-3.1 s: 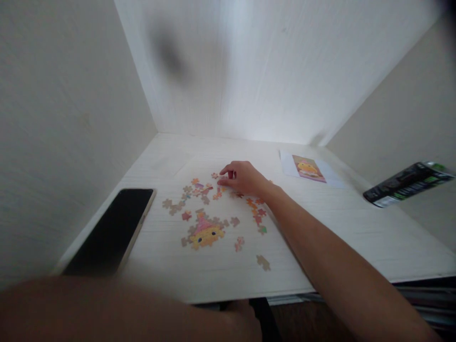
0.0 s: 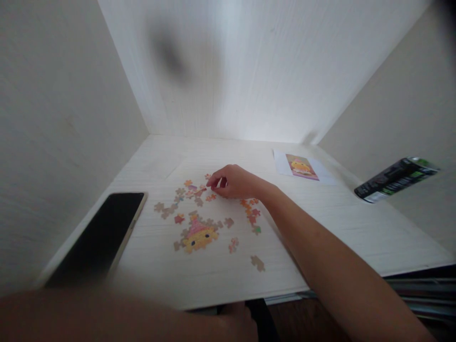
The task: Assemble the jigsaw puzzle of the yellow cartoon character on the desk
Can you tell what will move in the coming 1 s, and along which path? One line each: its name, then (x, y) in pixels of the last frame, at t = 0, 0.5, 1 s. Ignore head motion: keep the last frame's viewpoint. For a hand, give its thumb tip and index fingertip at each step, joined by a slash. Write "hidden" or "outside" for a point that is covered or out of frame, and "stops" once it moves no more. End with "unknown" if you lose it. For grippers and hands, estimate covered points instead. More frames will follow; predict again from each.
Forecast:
right hand: (220, 190)/(209, 190) (218, 186)/(211, 181) (221, 184)/(217, 181)

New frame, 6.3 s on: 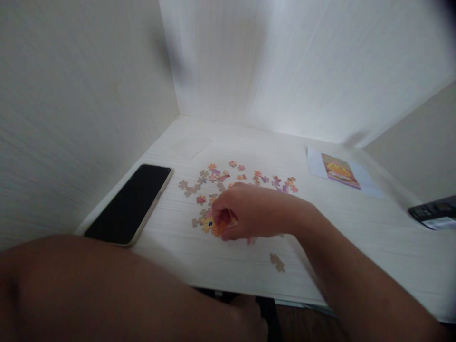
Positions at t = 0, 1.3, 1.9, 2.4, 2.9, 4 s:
right hand: (227, 233)/(224, 229) (226, 236)/(224, 231) (222, 230)/(222, 222) (229, 208)/(233, 201) (279, 226)/(272, 210) (299, 174)/(292, 174)

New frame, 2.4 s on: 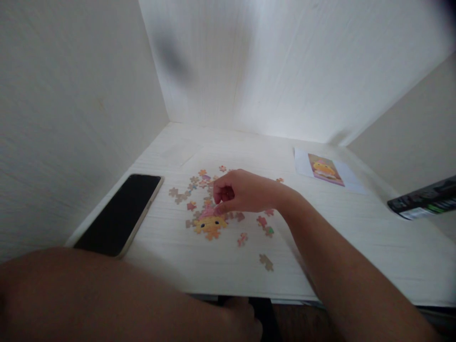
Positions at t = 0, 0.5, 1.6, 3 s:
right hand: (218, 212)/(222, 206) (267, 226)/(261, 212) (287, 174)/(281, 175) (272, 175)/(271, 175)

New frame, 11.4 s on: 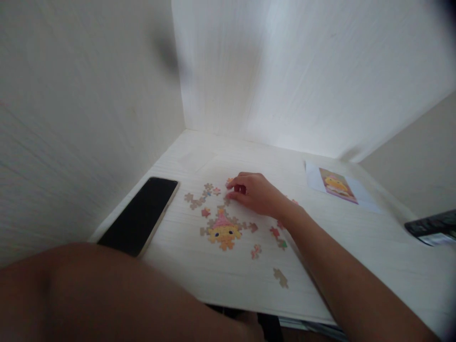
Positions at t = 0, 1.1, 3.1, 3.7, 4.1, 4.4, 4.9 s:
peach puzzle piece: hidden hidden (259, 203) (247, 204) stops
orange puzzle piece: hidden hidden (281, 213) (281, 213) (281, 213) (279, 213) (271, 216)
right hand: (229, 194)/(229, 191) (246, 214)/(244, 205) (264, 206)/(269, 197) (252, 207)/(248, 203) (282, 210)/(277, 206) (282, 217)/(280, 214) (273, 216)/(268, 213)

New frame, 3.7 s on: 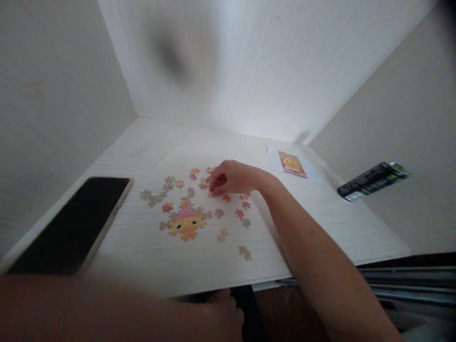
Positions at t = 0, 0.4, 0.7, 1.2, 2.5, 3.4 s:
orange puzzle piece: (244, 198) (244, 198) (241, 197) (234, 201) stops
right hand: (216, 195)/(212, 192) (244, 194)/(241, 191) (244, 200)/(244, 197) (235, 201)/(232, 199) (236, 195)/(229, 190) (237, 198)/(235, 196)

